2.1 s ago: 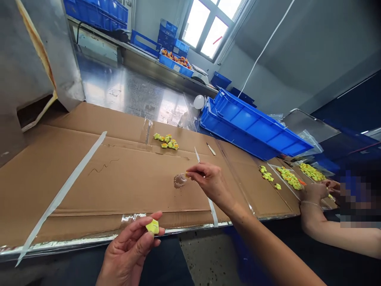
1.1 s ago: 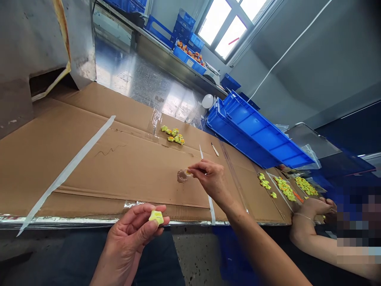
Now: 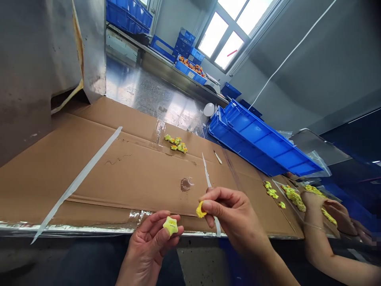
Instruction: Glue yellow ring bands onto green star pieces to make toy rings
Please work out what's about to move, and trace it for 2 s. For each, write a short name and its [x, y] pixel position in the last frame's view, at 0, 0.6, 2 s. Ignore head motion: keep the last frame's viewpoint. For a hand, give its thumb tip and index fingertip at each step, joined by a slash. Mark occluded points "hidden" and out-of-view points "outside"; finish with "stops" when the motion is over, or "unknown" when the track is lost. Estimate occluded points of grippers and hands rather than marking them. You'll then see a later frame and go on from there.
yellow ring band: [201, 210] [177, 221] [173, 227]
left hand: [174, 224]/[169, 214] [171, 229]/[167, 217] [173, 233]/[170, 221]
right hand: [200, 201]/[202, 204] [177, 215]/[178, 216] [176, 225]/[172, 226]

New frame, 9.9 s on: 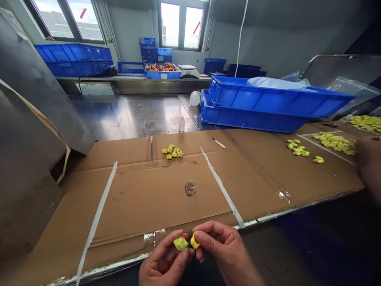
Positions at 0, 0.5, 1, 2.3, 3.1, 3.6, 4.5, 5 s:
green star piece: [180, 243] [188, 256] [188, 254] [178, 254] [179, 251] [180, 251] [180, 251] [180, 239]
yellow ring band: [195, 241] [195, 246] [197, 245] [202, 208] [190, 183] [190, 183] [191, 186] [191, 189]
left hand: [190, 248]/[181, 231] [194, 260]/[191, 246] [195, 259]/[188, 242] [180, 255]/[179, 240] [180, 251]/[182, 239] [180, 250]/[182, 238] [180, 249]/[182, 238] [179, 240]/[180, 227]
right hand: [195, 230]/[193, 235] [195, 234]/[196, 243] [196, 233]/[196, 241] [201, 205]/[201, 205] [190, 180]/[188, 184] [191, 180]/[188, 183] [190, 181]/[191, 183] [190, 185]/[192, 186]

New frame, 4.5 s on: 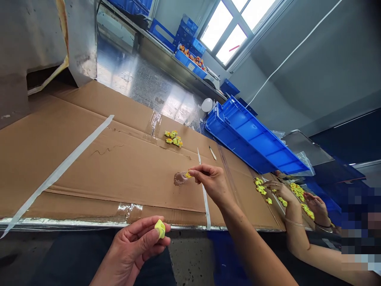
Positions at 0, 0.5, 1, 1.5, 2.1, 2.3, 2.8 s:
green star piece: [160, 229] [166, 218] [167, 224] [165, 227] [165, 230] [165, 232] [166, 245]
yellow ring band: [188, 175] [195, 177] [176, 215] [174, 217] [171, 223] [171, 226] [173, 241]
left hand: [162, 227]/[164, 218] [168, 218]/[166, 208] [169, 225]/[167, 211] [168, 229]/[166, 214] [169, 232]/[167, 217] [170, 235]/[166, 219] [175, 252]/[167, 234]
right hand: [190, 170]/[189, 173] [197, 174]/[197, 175] [177, 209]/[177, 209] [176, 212]/[176, 212] [175, 220]/[171, 220] [175, 224]/[169, 223] [178, 238]/[169, 239]

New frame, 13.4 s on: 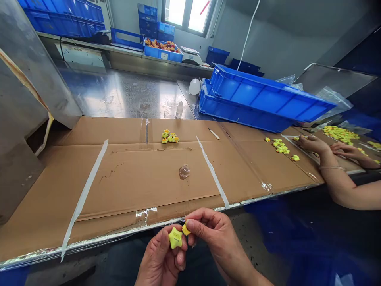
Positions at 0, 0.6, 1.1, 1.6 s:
green star piece: [175, 238] [177, 241] [171, 233] [168, 227]
yellow ring band: [186, 228] [185, 234] [194, 214] [189, 166]
left hand: [170, 228]/[182, 227] [176, 232]/[185, 227] [168, 230]/[173, 220] [165, 224]/[170, 217]
right hand: [185, 219]/[184, 223] [185, 224]/[185, 227] [194, 207]/[193, 205] [189, 163]/[188, 165]

